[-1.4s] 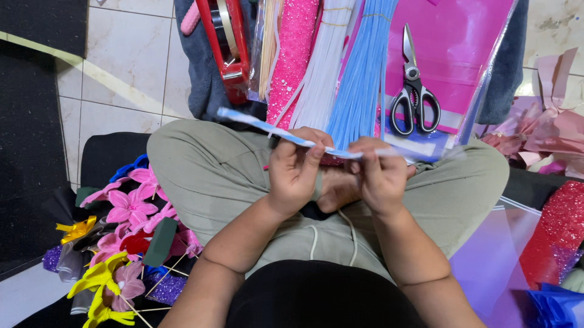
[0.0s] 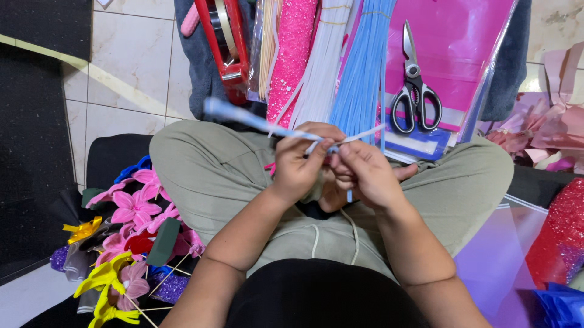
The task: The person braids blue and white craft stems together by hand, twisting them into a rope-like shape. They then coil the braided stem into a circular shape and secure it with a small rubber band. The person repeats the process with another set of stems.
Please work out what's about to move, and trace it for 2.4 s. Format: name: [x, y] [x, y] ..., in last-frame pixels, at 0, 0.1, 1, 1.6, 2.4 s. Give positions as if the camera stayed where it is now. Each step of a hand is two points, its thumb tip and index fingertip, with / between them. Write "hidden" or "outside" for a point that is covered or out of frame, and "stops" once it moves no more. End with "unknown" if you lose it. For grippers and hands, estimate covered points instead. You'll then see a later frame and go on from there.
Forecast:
twisted blue and white craft stems: [310, 137] [306, 134] [299, 149] [296, 140] [295, 140]
left hand: [331, 139]/[342, 137] [328, 140]/[336, 145] [343, 155]/[345, 147] [335, 151]/[334, 153] [331, 147]/[326, 150]
right hand: [341, 145]/[338, 164] [336, 157]/[332, 169] [352, 139]/[338, 171] [346, 171]/[341, 189] [341, 156]/[340, 151]

